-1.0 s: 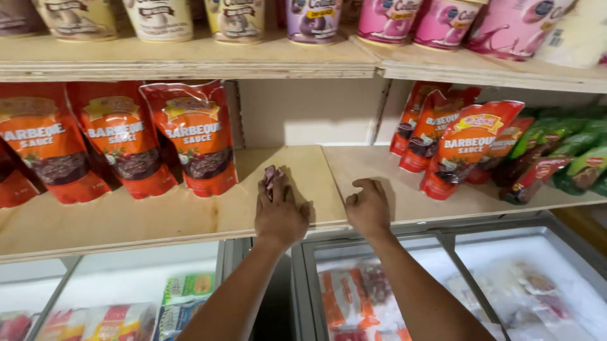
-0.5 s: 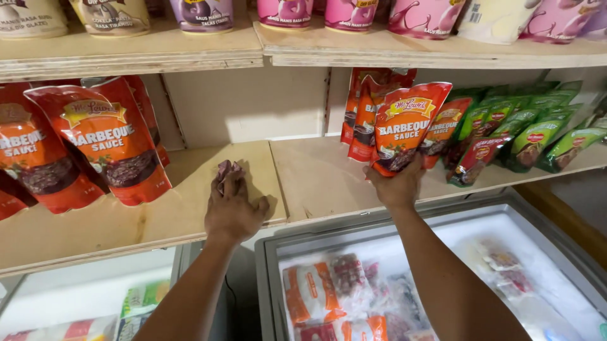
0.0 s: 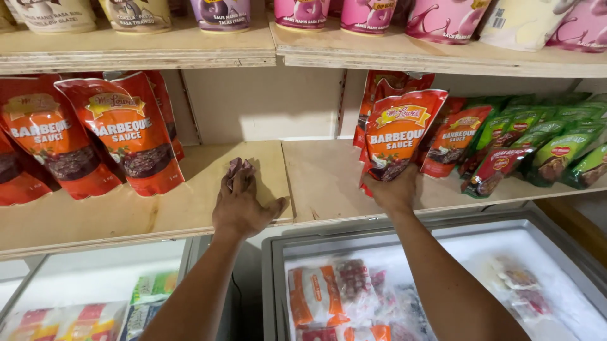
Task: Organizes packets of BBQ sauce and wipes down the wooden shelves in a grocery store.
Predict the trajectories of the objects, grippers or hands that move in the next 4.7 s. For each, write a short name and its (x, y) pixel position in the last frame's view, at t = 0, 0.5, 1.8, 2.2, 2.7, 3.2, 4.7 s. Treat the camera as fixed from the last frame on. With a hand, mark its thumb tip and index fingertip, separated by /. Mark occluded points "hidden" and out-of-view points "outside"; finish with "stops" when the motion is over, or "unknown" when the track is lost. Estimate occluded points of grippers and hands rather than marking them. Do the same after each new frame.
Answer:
red barbeque sauce pouch: (396, 138) (298, 143) (204, 152) (205, 149) (199, 151) (199, 149) (211, 146)
small purplish wiping cloth: (239, 171) (232, 171) hidden hidden hidden hidden (194, 106)
left hand: (285, 200)/(252, 177) (285, 202)/(249, 170) (198, 181)/(205, 169) (198, 175)/(200, 175) (187, 175)/(183, 170) (172, 170)/(180, 172) (224, 136)/(226, 113)
right hand: (364, 174)/(397, 166) (281, 169)/(308, 163) (239, 168)/(233, 167) (236, 169)/(230, 167) (234, 172)/(233, 165) (241, 165)/(241, 170) (248, 186)/(252, 165)

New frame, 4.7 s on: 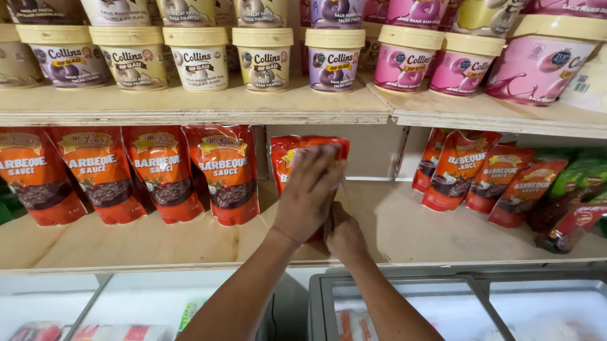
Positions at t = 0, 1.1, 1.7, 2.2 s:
red barbeque sauce pouch: (305, 185) (321, 192) stops
small purplish wiping cloth: (318, 155) (291, 246) (254, 258) (224, 267)
left hand: (339, 181)/(346, 163) (291, 215)/(296, 218) (282, 224)/(278, 229) (236, 224)/(235, 229)
right hand: (329, 223)/(332, 203) (340, 211)/(344, 211) (306, 232)/(340, 191) (289, 237)/(339, 185)

